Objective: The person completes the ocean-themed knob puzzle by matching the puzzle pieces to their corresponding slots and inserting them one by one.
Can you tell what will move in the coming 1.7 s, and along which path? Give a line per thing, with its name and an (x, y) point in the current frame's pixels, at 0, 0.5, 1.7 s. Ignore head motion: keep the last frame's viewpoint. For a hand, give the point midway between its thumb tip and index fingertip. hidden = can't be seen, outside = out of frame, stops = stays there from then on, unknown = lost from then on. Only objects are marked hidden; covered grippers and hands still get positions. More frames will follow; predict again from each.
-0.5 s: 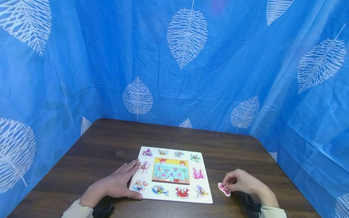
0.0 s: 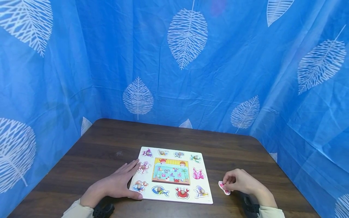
pink coral puzzle piece: (224, 187) (218, 177) (198, 174)
right hand: (225, 189) (219, 178) (200, 175)

